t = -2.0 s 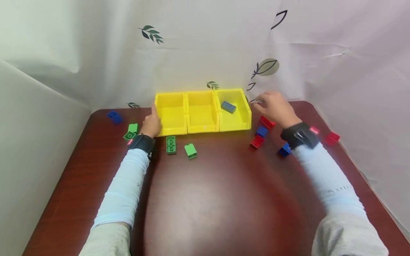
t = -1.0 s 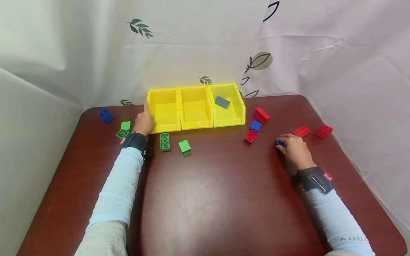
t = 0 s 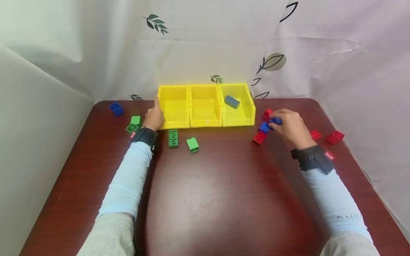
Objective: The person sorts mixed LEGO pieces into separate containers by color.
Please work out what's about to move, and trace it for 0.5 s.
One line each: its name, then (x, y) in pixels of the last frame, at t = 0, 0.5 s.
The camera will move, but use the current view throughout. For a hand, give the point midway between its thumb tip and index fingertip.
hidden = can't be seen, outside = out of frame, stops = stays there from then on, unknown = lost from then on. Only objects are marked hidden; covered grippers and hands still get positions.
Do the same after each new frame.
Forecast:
tall blue LEGO brick: (275, 122) (245, 86)
right hand: (273, 120) (244, 86)

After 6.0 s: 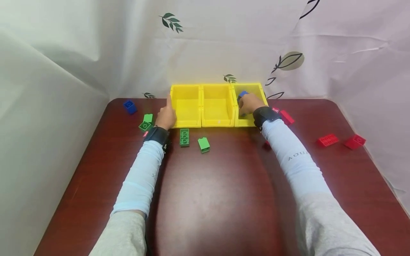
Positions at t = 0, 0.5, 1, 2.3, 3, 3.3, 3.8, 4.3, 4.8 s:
small red LEGO brick: (267, 143) (267, 143) (267, 143) (267, 143) (271, 144) (270, 143) (261, 134) (224, 101) (207, 94)
right hand: (243, 111) (241, 112) (241, 112) (247, 117) (271, 146) (271, 145) (261, 136) (223, 106) (209, 98)

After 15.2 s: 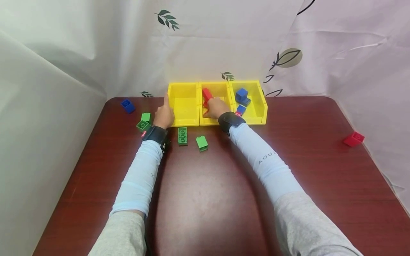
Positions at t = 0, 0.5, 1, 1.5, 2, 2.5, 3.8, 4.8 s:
tall red LEGO brick: (354, 139) (354, 139) (354, 139) (354, 139) (352, 137) (351, 137) (256, 86) (207, 105)
right hand: (206, 112) (206, 112) (209, 106) (301, 94) (358, 138) (355, 139) (253, 85) (208, 107)

